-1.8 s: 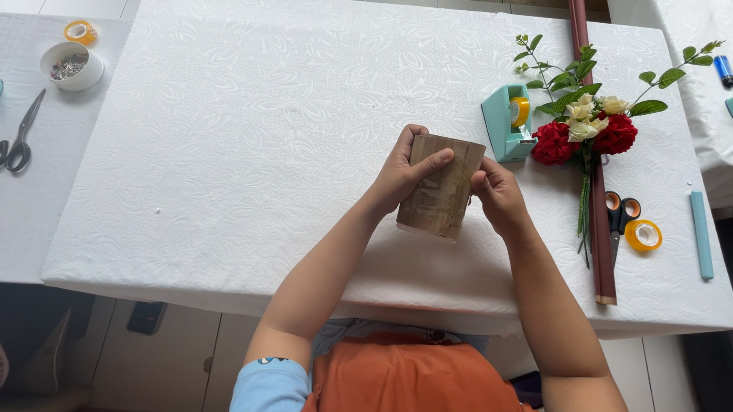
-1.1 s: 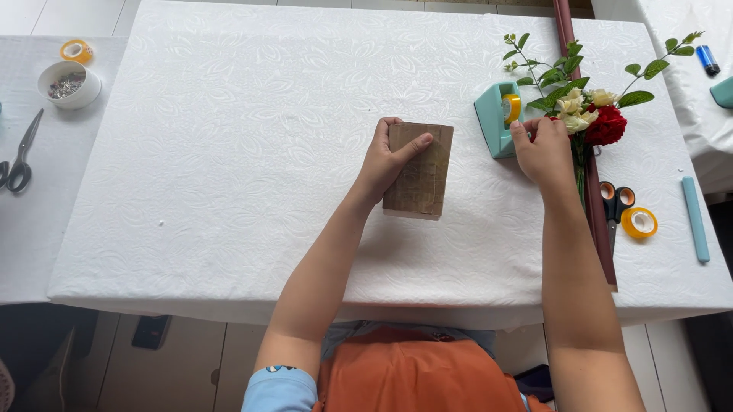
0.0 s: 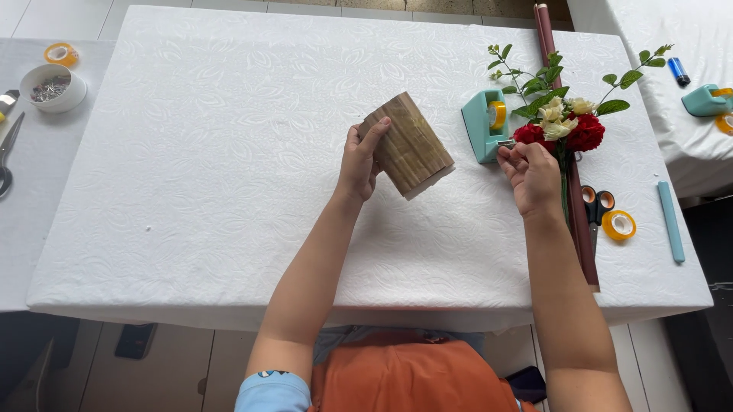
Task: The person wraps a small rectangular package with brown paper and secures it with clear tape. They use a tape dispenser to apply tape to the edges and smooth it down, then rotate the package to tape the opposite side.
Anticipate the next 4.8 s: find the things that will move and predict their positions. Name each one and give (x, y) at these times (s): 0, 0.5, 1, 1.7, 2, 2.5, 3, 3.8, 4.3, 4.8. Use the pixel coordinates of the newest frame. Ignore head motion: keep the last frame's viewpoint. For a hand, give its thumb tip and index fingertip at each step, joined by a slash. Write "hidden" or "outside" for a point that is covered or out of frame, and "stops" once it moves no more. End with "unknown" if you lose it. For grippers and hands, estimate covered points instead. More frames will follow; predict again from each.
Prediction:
small rectangular package wrapped in brown paper: (407, 145) (402, 148) (420, 128) (421, 151) (425, 152) (432, 150) stops
left hand: (391, 117)/(379, 122) (381, 116)/(372, 125) (401, 130)/(387, 118) (412, 145)/(391, 122) (422, 160)/(406, 120) (425, 163)/(415, 120) (428, 164)/(425, 129) (424, 165)/(426, 136) (423, 167)/(420, 133) (423, 169)/(424, 141)
right hand: (521, 141)/(518, 150) (510, 147)/(510, 162) (503, 147)/(497, 164) (464, 176)/(465, 185) (435, 139)/(429, 149) (435, 144)/(430, 157) (434, 144)/(428, 156) (433, 142)/(427, 157) (430, 146)/(427, 161) (425, 149)/(429, 165)

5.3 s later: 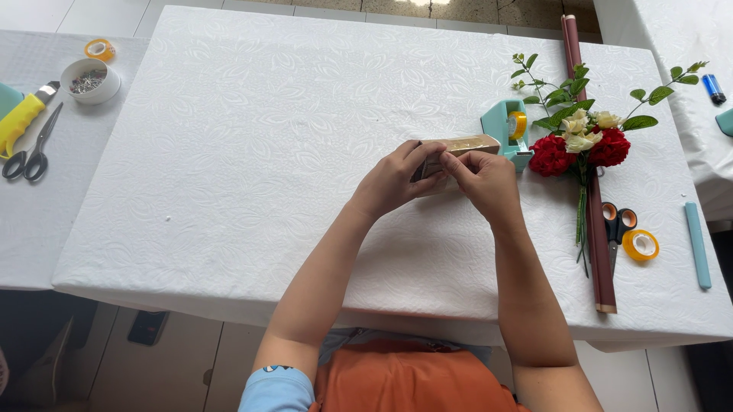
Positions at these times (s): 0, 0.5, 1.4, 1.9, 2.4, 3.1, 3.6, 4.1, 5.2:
left hand: (441, 178)/(442, 145) (437, 170)/(433, 138) (447, 169)/(430, 138) (442, 168)/(423, 138) (440, 167)/(422, 137) (438, 166)/(422, 138) (439, 174)/(423, 131) (439, 175)/(430, 134) (438, 175)/(432, 144)
right hand: (443, 154)/(451, 175) (443, 161)/(457, 185) (527, 139)/(518, 145) (539, 143)/(530, 150) (535, 165)/(532, 179) (520, 171)/(516, 181) (455, 165)/(448, 173) (454, 153)/(444, 164) (453, 155)/(441, 165)

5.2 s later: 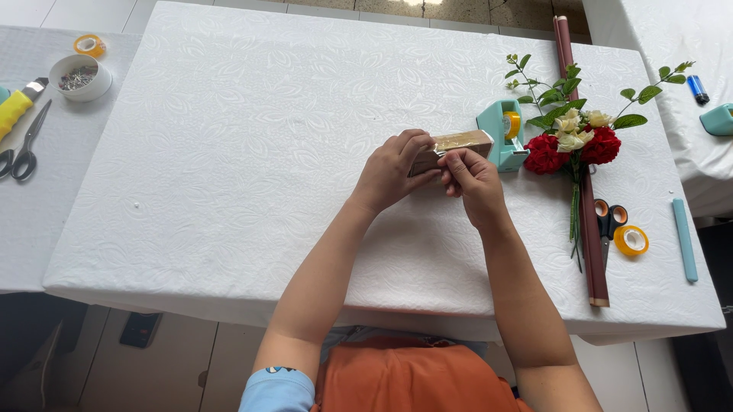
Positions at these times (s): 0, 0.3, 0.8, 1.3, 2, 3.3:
small rectangular package wrapped in brown paper: (449, 151) (449, 150) (450, 151) (449, 151) (449, 151) (444, 132)
left hand: (437, 172)/(431, 142) (437, 172)/(431, 142) (437, 172)/(431, 142) (436, 171)/(428, 146) (434, 174)/(426, 148) (442, 165)/(423, 129)
right hand: (452, 152)/(440, 162) (451, 153)/(440, 163) (451, 153)/(440, 163) (443, 156)/(439, 167) (434, 155)/(439, 173) (475, 147)/(502, 115)

